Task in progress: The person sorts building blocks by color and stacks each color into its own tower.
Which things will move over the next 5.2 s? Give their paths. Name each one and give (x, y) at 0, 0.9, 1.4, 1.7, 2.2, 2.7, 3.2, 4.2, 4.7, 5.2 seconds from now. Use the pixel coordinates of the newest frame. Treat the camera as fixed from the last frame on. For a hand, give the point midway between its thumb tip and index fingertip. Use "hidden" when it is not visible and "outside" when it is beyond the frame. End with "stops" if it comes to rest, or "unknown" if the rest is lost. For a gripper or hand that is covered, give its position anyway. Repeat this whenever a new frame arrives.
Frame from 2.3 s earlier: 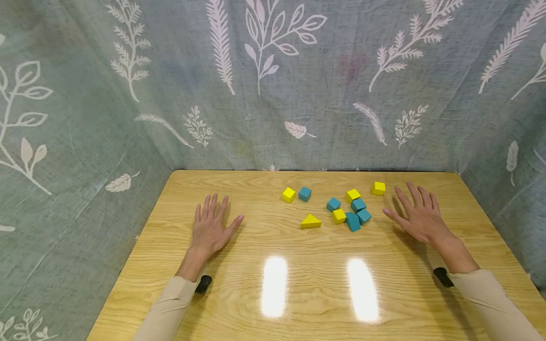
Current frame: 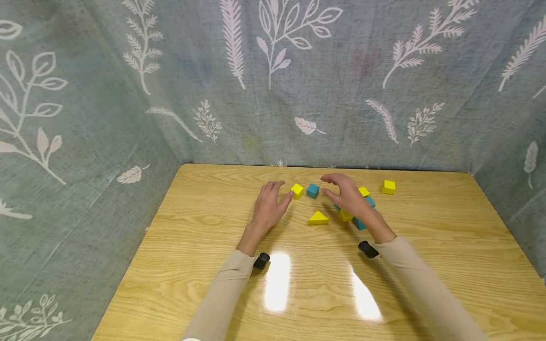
yellow cube: (297, 191) (296, 190) (293, 191) (292, 194) (290, 197) (286, 204) (276, 217) (260, 237) stops
left hand: (283, 188) (290, 191) (289, 193) (286, 190) (283, 196) (277, 206) (267, 219) (255, 239) stops
right hand: (316, 185) (293, 189) (290, 191) (286, 192) (283, 197) (278, 207) (269, 221) (252, 241) (257, 235) (277, 225)

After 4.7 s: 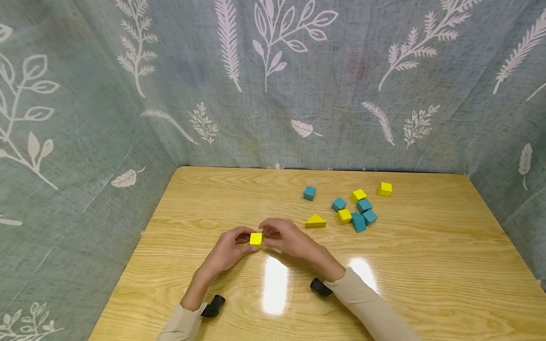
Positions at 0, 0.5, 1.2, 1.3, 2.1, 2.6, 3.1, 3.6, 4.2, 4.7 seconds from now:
yellow cube: (345, 216) (345, 216) (345, 216) (345, 216) (341, 216) (341, 218) (324, 219) (304, 226) (280, 235) (270, 241)
right hand: (253, 238) (274, 228) (311, 219) (316, 218) (335, 219) (334, 220) (316, 220) (294, 229) (270, 238) (260, 244)

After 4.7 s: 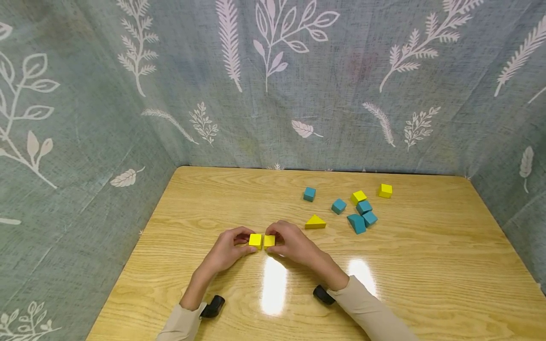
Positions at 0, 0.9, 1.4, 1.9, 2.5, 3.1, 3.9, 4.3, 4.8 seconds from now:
yellow cube: (358, 197) (358, 197) (358, 197) (358, 197) (358, 197) (355, 198) (354, 192) (348, 190) (331, 197)
right hand: (260, 244) (259, 237) (284, 219) (307, 210) (333, 200) (346, 199) (346, 192) (341, 191) (327, 196)

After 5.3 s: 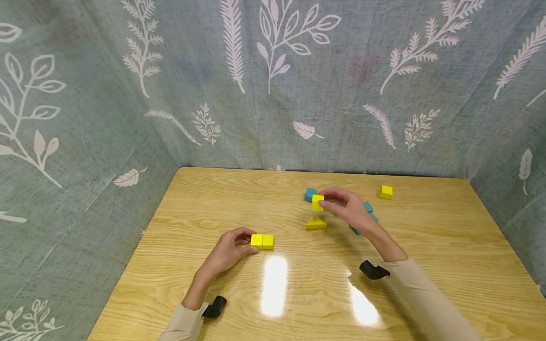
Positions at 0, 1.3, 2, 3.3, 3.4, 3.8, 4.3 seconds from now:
yellow cube: (318, 202) (273, 227) (256, 236) stops
right hand: (315, 199) (267, 229) (250, 239) (269, 226) (276, 222) (297, 213) (320, 205)

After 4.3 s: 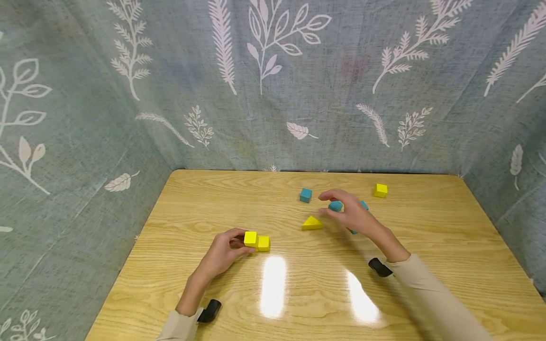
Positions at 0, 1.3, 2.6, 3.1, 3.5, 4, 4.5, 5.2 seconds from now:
yellow cube: (381, 190) (381, 190) (378, 192) (368, 192) (356, 195) (337, 203) (315, 210) (290, 222)
right hand: (314, 205) (358, 192) (373, 192) (365, 194) (352, 198) (333, 205) (310, 212) (285, 225)

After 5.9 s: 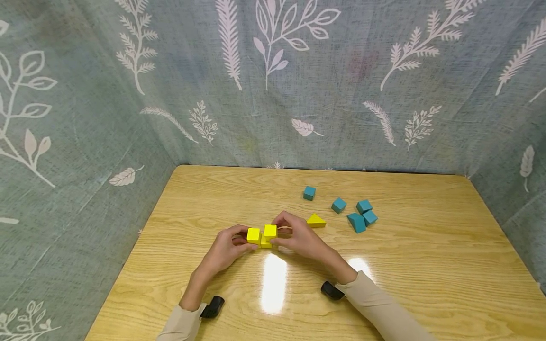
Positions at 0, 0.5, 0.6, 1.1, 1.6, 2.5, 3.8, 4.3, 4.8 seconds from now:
yellow triangular block: (316, 222) (316, 222) (316, 222) (316, 222) (316, 222) (315, 226) (277, 222) (263, 230) (259, 232)
right hand: (264, 236) (260, 239) (260, 239) (272, 231) (297, 218) (307, 225) (270, 224) (253, 232) (249, 234)

